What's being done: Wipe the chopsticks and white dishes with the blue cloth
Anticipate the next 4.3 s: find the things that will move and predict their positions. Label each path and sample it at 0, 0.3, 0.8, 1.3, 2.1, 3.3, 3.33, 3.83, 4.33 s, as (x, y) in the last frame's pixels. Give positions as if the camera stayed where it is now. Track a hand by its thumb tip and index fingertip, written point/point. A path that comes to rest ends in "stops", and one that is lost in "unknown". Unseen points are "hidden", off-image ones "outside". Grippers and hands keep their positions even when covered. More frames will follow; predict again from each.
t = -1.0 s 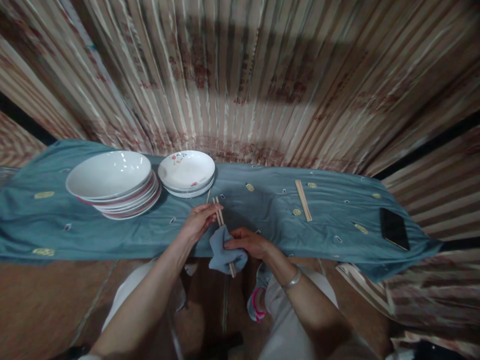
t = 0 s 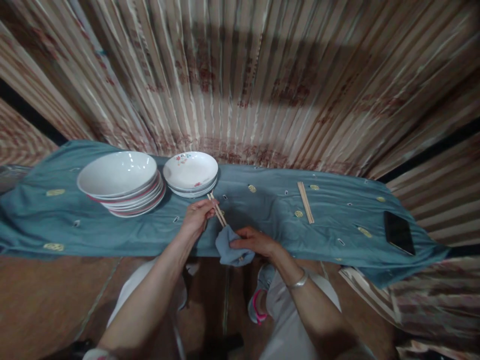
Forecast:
blue cloth: (232, 249) (236, 249) (256, 235) (250, 243) (245, 242) (318, 228) (318, 228) (315, 220) (317, 208)
pair of wooden chopsticks: (224, 224) (221, 220) (217, 218) (228, 224) (233, 220) (314, 201) (314, 201) (309, 200) (310, 203)
left hand: (221, 202)/(217, 203) (214, 199)/(212, 200) (208, 196)/(205, 197) (222, 200)/(218, 205) (231, 201)/(227, 206) (244, 225)/(248, 219) (244, 225)/(249, 220) (239, 224)/(243, 219) (229, 220)/(233, 215)
right hand: (230, 247)/(231, 249) (234, 250)/(239, 252) (253, 223)/(248, 220) (236, 225)/(233, 227) (235, 230)/(231, 233) (310, 207)/(309, 209) (312, 207)/(311, 210) (309, 203)/(311, 201) (312, 200)/(315, 205)

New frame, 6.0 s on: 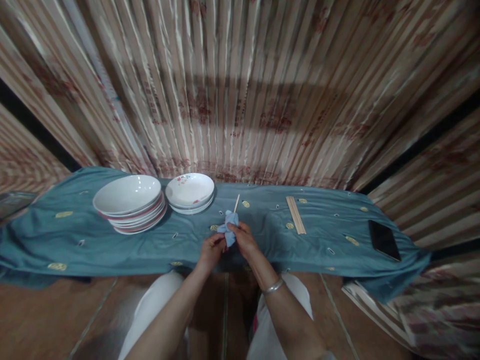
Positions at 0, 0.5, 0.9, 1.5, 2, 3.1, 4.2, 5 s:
blue cloth: (229, 227) (240, 219) (245, 216) (232, 230) (250, 219) (247, 221) (232, 229) (233, 259)
single wooden chopstick: (232, 220) (234, 227) (235, 231) (235, 223) (241, 231) (242, 227) (235, 215) (217, 238)
left hand: (229, 240)/(227, 245) (231, 241)/(231, 247) (231, 243)/(232, 251) (231, 239)/(229, 247) (236, 243)/(234, 248) (234, 242)/(231, 248) (231, 235)/(229, 243) (219, 221)/(219, 227)
right hand: (226, 224)/(226, 226) (240, 210)/(239, 213) (246, 207)/(244, 209) (230, 226)/(227, 228) (251, 211)/(250, 213) (247, 214)/(246, 215) (230, 225)/(226, 229) (227, 254)/(226, 260)

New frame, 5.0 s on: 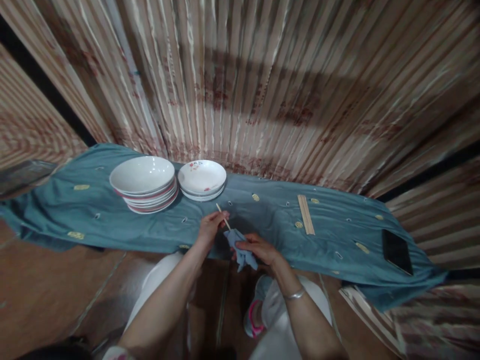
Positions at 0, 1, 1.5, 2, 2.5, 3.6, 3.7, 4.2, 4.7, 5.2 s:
blue cloth: (241, 250) (243, 257) (243, 253) (243, 248) (246, 256) (249, 247) (248, 247) (251, 245) (304, 222) (316, 218)
single wooden chopstick: (229, 228) (227, 231) (237, 241) (240, 240) (230, 232) (237, 238) (236, 238) (239, 231) (298, 213) (311, 211)
left hand: (229, 211)/(228, 217) (224, 209)/(223, 213) (234, 217)/(236, 221) (237, 217)/(236, 222) (226, 210)/(224, 215) (236, 215)/(233, 218) (236, 215)/(233, 218) (238, 211)/(237, 213) (246, 224)/(245, 221) (243, 225)/(245, 224)
right hand: (236, 244)/(233, 250) (236, 250)/(233, 257) (237, 244)/(233, 249) (237, 238)/(233, 243) (239, 251)/(237, 256) (238, 242)/(239, 243) (237, 246)/(240, 247) (242, 244)/(245, 243) (298, 221)/(297, 221) (315, 220)/(317, 221)

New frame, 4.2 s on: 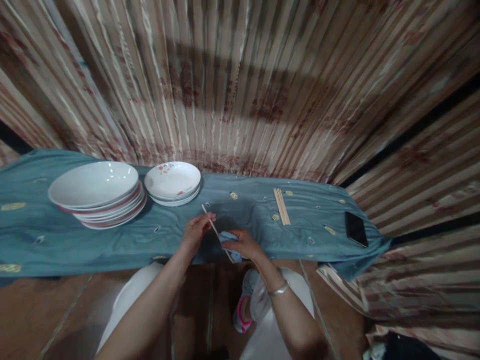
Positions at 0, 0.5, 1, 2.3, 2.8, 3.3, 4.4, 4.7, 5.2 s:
blue cloth: (230, 246) (279, 216) (291, 211) (257, 220) (222, 228) (208, 210) (204, 196) (217, 203) (243, 216)
single wooden chopstick: (217, 234) (274, 208) (286, 204) stops
small white floral dish: (173, 180) (173, 180) (173, 180) (173, 180) (173, 180) (173, 180) (175, 180) (184, 176) (219, 195)
left hand: (214, 213)/(213, 216) (224, 225)/(222, 222) (221, 227)/(224, 226) (220, 228)/(223, 225) (191, 214)/(189, 205) (173, 211)/(163, 200) (180, 211)/(162, 199) (190, 212)/(167, 196) (205, 213)/(202, 202)
right hand: (220, 246)/(224, 245) (274, 216)/(273, 215) (290, 212)/(291, 213) (249, 207)/(251, 219) (212, 216)/(213, 220) (199, 194)/(200, 194) (199, 184)/(198, 185) unknown

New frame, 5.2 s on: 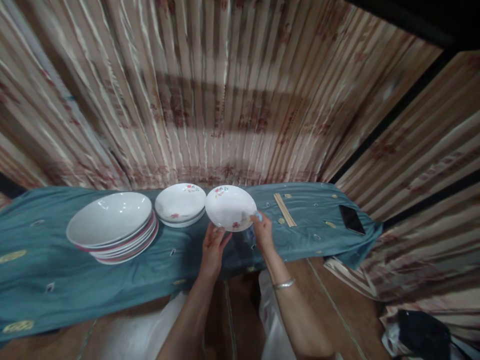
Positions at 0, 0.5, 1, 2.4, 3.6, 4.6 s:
blue cloth: (256, 225) (266, 218) (248, 227) (254, 222) hidden (235, 232)
small white floral dish: (231, 208) (233, 215) (241, 226) (243, 232) stops
left hand: (223, 228)/(216, 217) (230, 231)/(221, 225) (234, 241)/(227, 233) (235, 246)/(230, 235) stops
right hand: (251, 215)/(248, 212) (262, 213)/(263, 209) (256, 212)/(258, 200) (246, 235)/(246, 237) unknown

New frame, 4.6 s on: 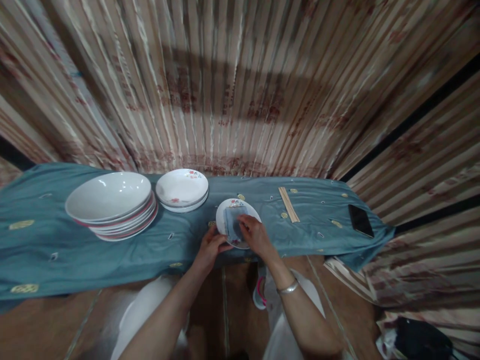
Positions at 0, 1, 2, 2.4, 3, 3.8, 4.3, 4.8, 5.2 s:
blue cloth: (234, 222) (247, 216) (224, 219) (226, 230) (239, 244) (249, 233) (245, 211) (234, 207) (227, 210)
left hand: (230, 235)/(226, 226) (234, 237)/(218, 217) stops
right hand: (241, 225)/(234, 220) (251, 219)/(245, 213) (225, 221)/(218, 211) (227, 235)/(222, 235) (241, 247)/(236, 246) (254, 232)/(252, 232) (248, 215)/(244, 212) (235, 210)/(231, 202) (227, 214)/(223, 207)

